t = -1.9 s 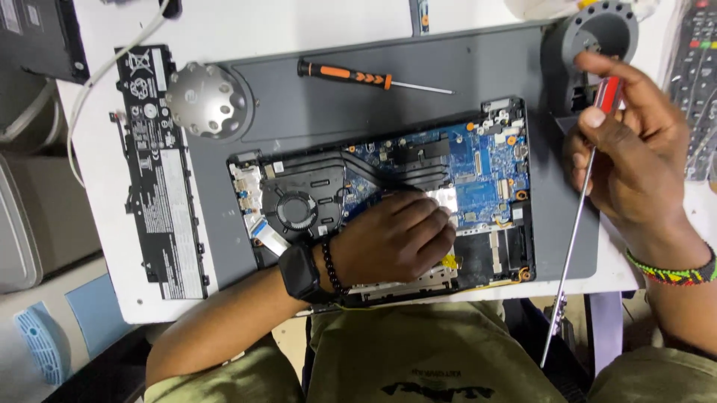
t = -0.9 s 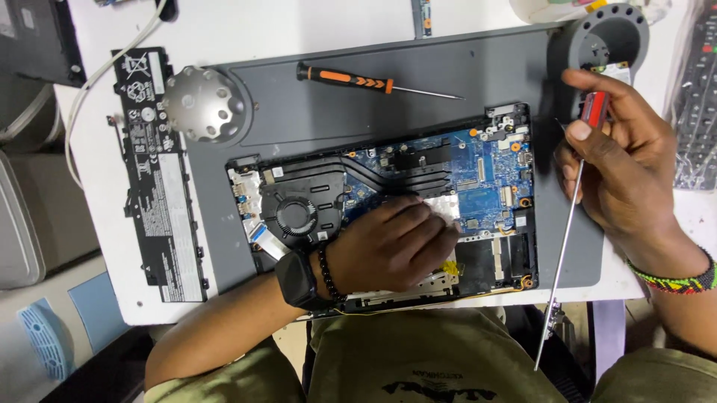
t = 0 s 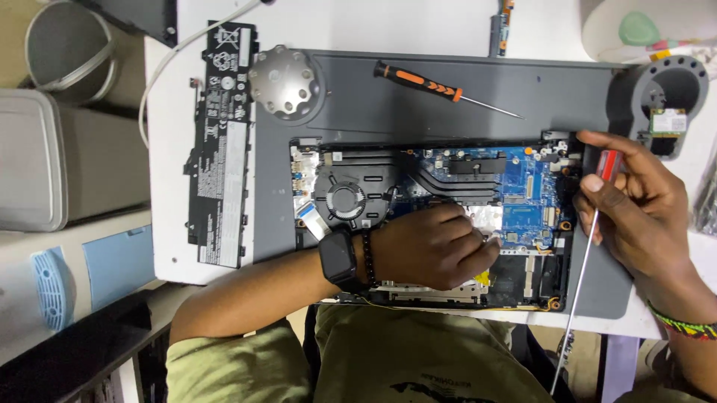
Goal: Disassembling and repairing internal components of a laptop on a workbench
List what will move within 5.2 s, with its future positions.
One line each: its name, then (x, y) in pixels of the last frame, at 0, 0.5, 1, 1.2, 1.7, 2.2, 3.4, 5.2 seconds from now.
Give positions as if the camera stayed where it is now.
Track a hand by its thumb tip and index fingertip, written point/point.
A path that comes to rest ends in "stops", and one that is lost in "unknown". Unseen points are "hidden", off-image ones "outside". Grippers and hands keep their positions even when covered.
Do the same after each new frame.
left hand: (492, 248)/(491, 241) (418, 172)/(417, 175) (323, 97)/(315, 99) (326, 95)/(318, 101) (320, 91)/(316, 101) (313, 95)/(319, 101) (359, 103)/(358, 97) (398, 162)/(407, 141)

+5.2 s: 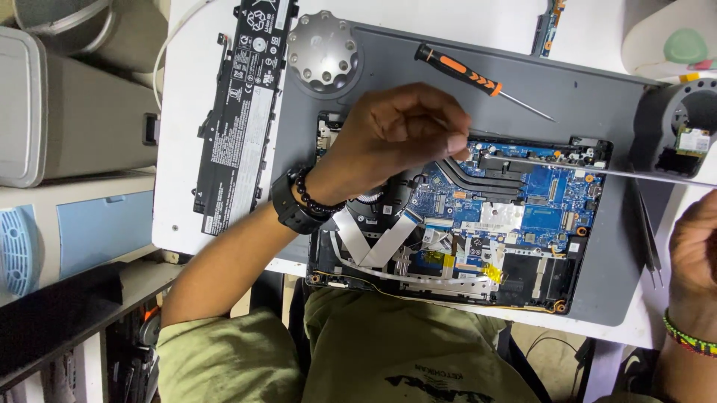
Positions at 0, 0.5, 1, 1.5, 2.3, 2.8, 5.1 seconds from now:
long red-handled screwdriver: hidden hidden (622, 175) (642, 193) (647, 192) (645, 195) (644, 210)
left hand: (452, 147)/(463, 127) (438, 145)/(449, 127) (455, 149)/(460, 128) (464, 160)/(467, 150) (462, 161)/(464, 148) (462, 162)/(460, 149) (454, 141)/(471, 134)

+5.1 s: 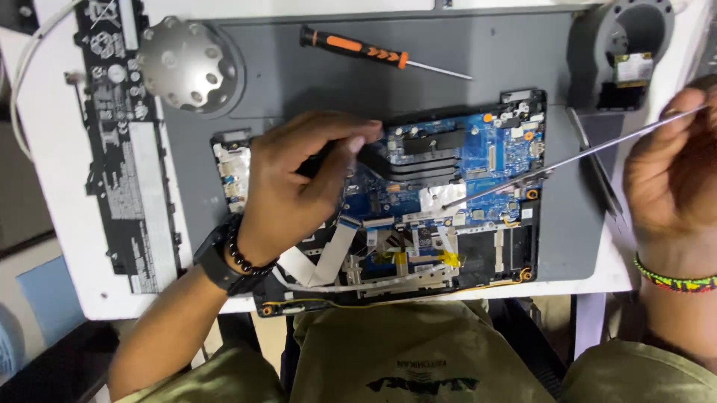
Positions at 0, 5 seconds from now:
left hand: (361, 139)/(375, 129) (350, 129)/(361, 111)

